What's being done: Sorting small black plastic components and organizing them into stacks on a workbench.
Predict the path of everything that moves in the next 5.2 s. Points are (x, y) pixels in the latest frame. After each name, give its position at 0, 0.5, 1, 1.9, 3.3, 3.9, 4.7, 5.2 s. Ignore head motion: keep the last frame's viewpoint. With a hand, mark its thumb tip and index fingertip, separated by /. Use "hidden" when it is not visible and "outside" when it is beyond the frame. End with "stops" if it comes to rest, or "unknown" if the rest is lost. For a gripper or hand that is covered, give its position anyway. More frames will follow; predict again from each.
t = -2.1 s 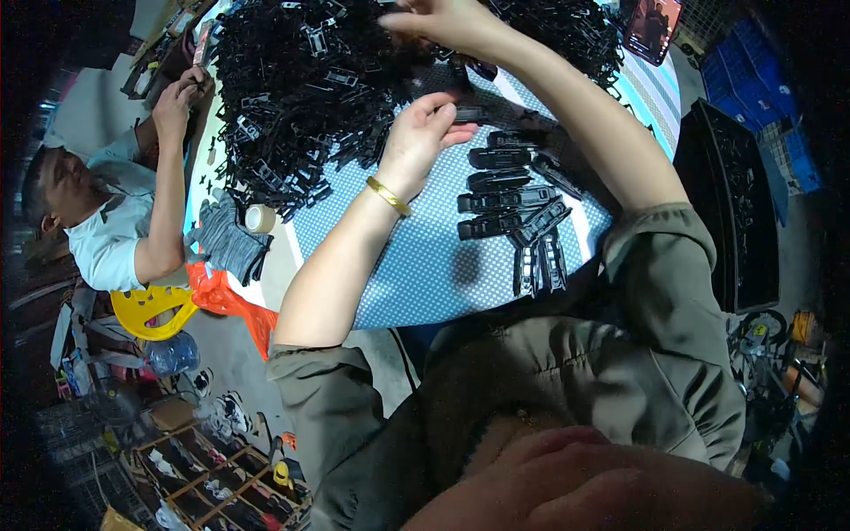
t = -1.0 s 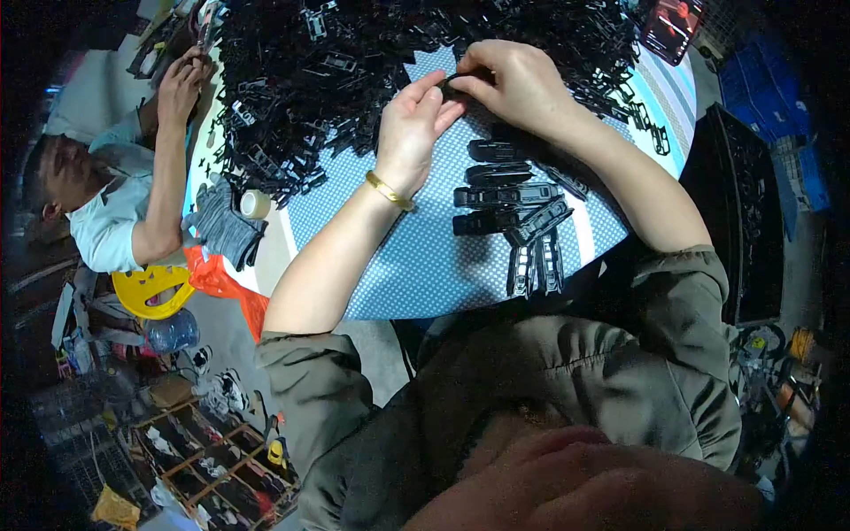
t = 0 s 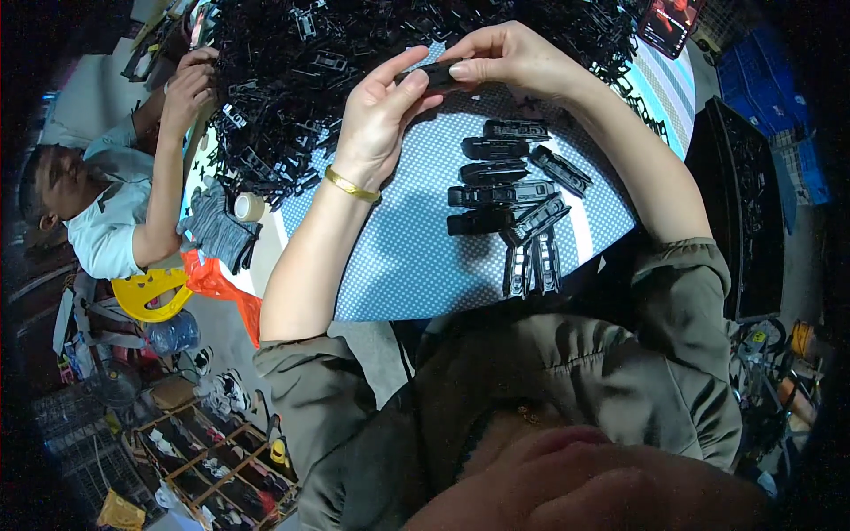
black plastic clip: (436, 76) (521, 157) (516, 189) stops
black plastic clip: hidden hidden hidden (499, 152) (438, 82) (432, 80) (468, 94) (453, 88)
left hand: (423, 77)/(424, 53) (505, 159)/(519, 143) (448, 104)/(448, 72) (519, 173)/(525, 159) (417, 79)/(432, 66) (424, 76)/(431, 61) (450, 93)/(458, 82) (426, 84)/(440, 76)
right hand: (452, 76)/(440, 66) (477, 51)/(482, 30) (448, 104)/(449, 83) (496, 81)/(482, 53) (461, 83)/(444, 64) (460, 81)/(440, 64) outside (478, 22)/(461, 14)

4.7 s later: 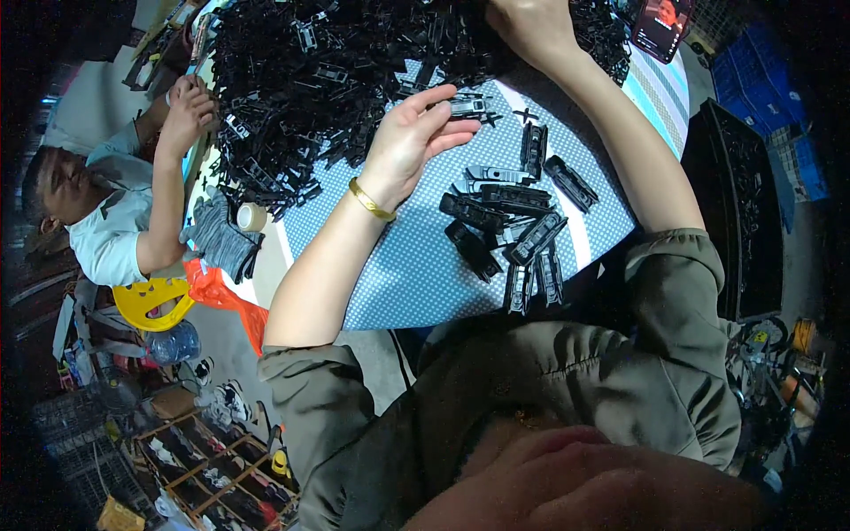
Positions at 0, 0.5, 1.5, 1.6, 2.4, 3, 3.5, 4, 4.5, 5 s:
black plastic clip: (465, 105) (450, 99) (430, 84) (423, 82) (482, 156) stops
black plastic clip: hidden hidden hidden hidden hidden (421, 81) (442, 102) (426, 94) (424, 91) (447, 102)
left hand: (447, 104)/(454, 93) (424, 95)/(437, 87) (420, 85)/(421, 71) (409, 82)/(411, 66) (435, 91)/(426, 86) (419, 95)/(416, 74) (452, 111)/(448, 89) (437, 103)/(429, 82) (427, 96)/(430, 75) (437, 96)/(442, 81)
right hand: (496, 8)/outside (473, 33)/(457, 25) (465, 66)/(438, 51) (461, 54)/(436, 36) (465, 111)/(463, 96) (462, 61)/(439, 50) (465, 79)/(437, 55) (458, 81)/(443, 63) (455, 102)/(442, 89) (442, 43)/(430, 29)

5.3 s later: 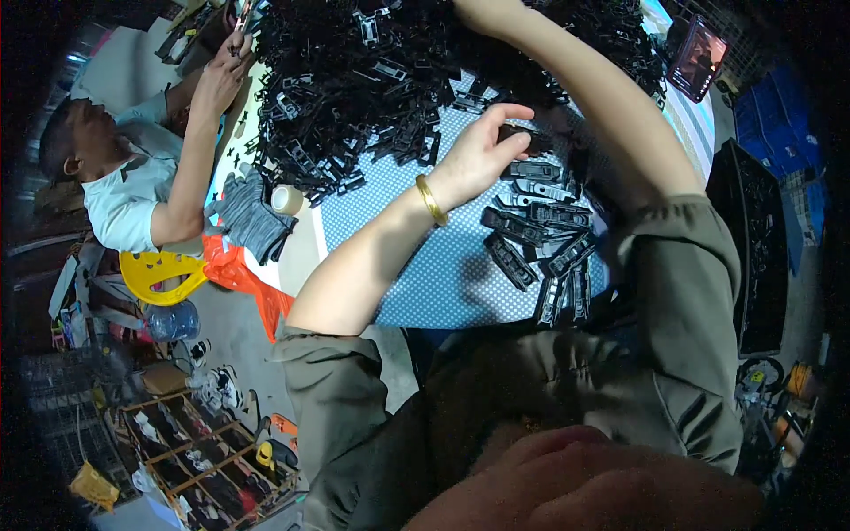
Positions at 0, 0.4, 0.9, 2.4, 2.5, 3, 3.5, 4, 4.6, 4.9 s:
black plastic clip: (521, 137) (504, 131) (492, 105) (479, 97) (476, 100) (536, 173) stops
left hand: (528, 139)/(529, 119) (515, 127)/(517, 111) (473, 95)/(488, 90) (482, 98)/(480, 74) (485, 101)/(483, 80) (525, 143)/(531, 144) (487, 85)/(473, 66) (470, 96)/(464, 61) (498, 89)/(491, 75) (484, 81)/(482, 69)
right hand: outside (478, 39)/(477, 31) (512, 96)/(509, 78) (504, 84)/(489, 71) (510, 69)/(496, 61) (516, 101)/(501, 81) (518, 61)/(518, 47) (533, 52)/(524, 38) (519, 70)/(505, 55) (505, 77)/(493, 65)

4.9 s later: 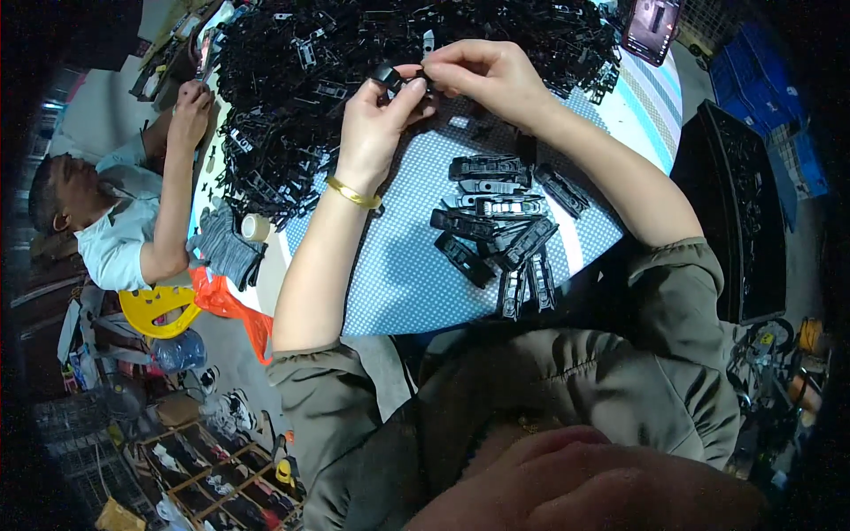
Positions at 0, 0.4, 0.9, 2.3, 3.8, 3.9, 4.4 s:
black plastic clip: (388, 80) (381, 86) (369, 85) (411, 90) (446, 147) (449, 146) (454, 148)
left hand: (418, 84)/(417, 72) (417, 88)/(415, 75) (402, 85)/(393, 73) (392, 70)/(412, 56) (423, 139)/(440, 134) (423, 142)/(441, 135) (433, 145)/(447, 136)
right hand: (436, 76)/(425, 66) (439, 70)/(432, 59) (442, 63)/(438, 45) (432, 87)/(413, 65) (446, 93)/(449, 64) (430, 67)/(425, 48) (381, 58)/(381, 43)

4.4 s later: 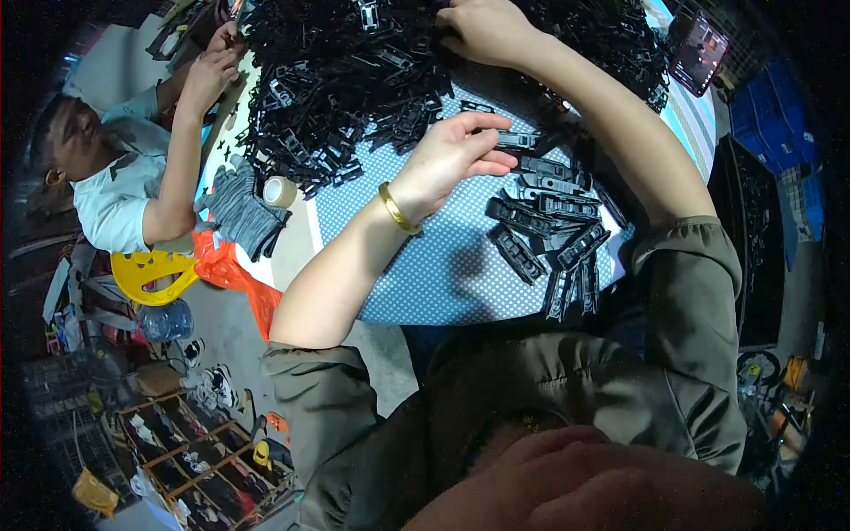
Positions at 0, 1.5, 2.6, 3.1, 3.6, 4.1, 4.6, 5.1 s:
black plastic clip: (515, 139) (478, 91) (470, 92) (459, 102) (496, 98) (553, 183) stops
left hand: (496, 132)/(507, 126) (454, 100)/(465, 86) (444, 98)/(453, 80) (460, 102)/(450, 81) (481, 101)/(478, 67) (551, 205)/(560, 170) (486, 106)/(477, 78) (424, 78)/(428, 68)
right hand: (449, 35)/(451, 20) (501, 84)/(492, 71) (489, 97)/(472, 69) (479, 113)/(464, 83) (519, 58)/(494, 39) (503, 48)/(504, 26) (497, 52)/(506, 18) (480, 86)/(477, 64)

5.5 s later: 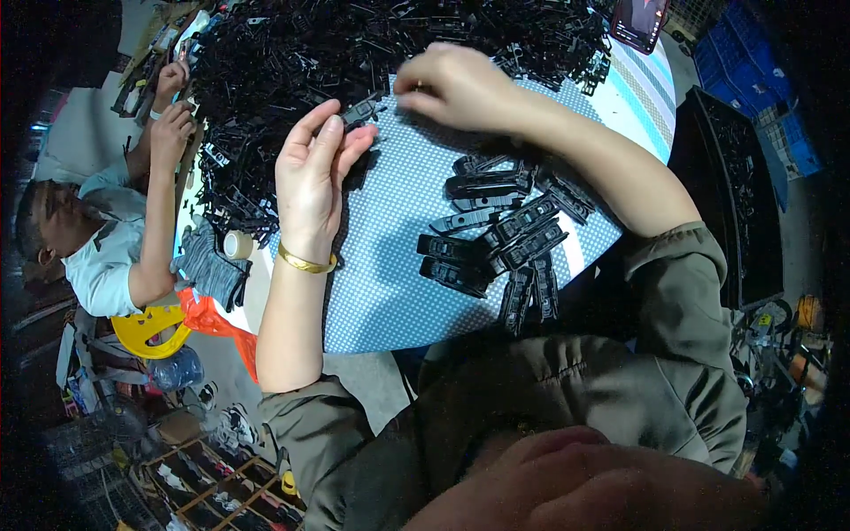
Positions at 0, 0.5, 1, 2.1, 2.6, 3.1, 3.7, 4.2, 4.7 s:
black plastic clip: (356, 114) (379, 113) (383, 127) (376, 115) (417, 138) (410, 130) (397, 111) (386, 127) (469, 178)
left hand: (330, 120)/(339, 106) (349, 118)/(366, 103) (373, 130)/(381, 109) (360, 127)/(362, 103) (405, 138)/(398, 110) (391, 130)/(403, 112) (368, 119)/(388, 101) (374, 131)/(374, 103) (460, 197)/(471, 158)
right hand: (407, 101)/(405, 88) (399, 85)/(379, 69) (411, 130)/(379, 109) (396, 110)/(409, 100) (408, 55)/(424, 56) (373, 22)/(374, 28) (421, 110)/(397, 81) (409, 127)/(393, 110) (487, 50)/(495, 56)

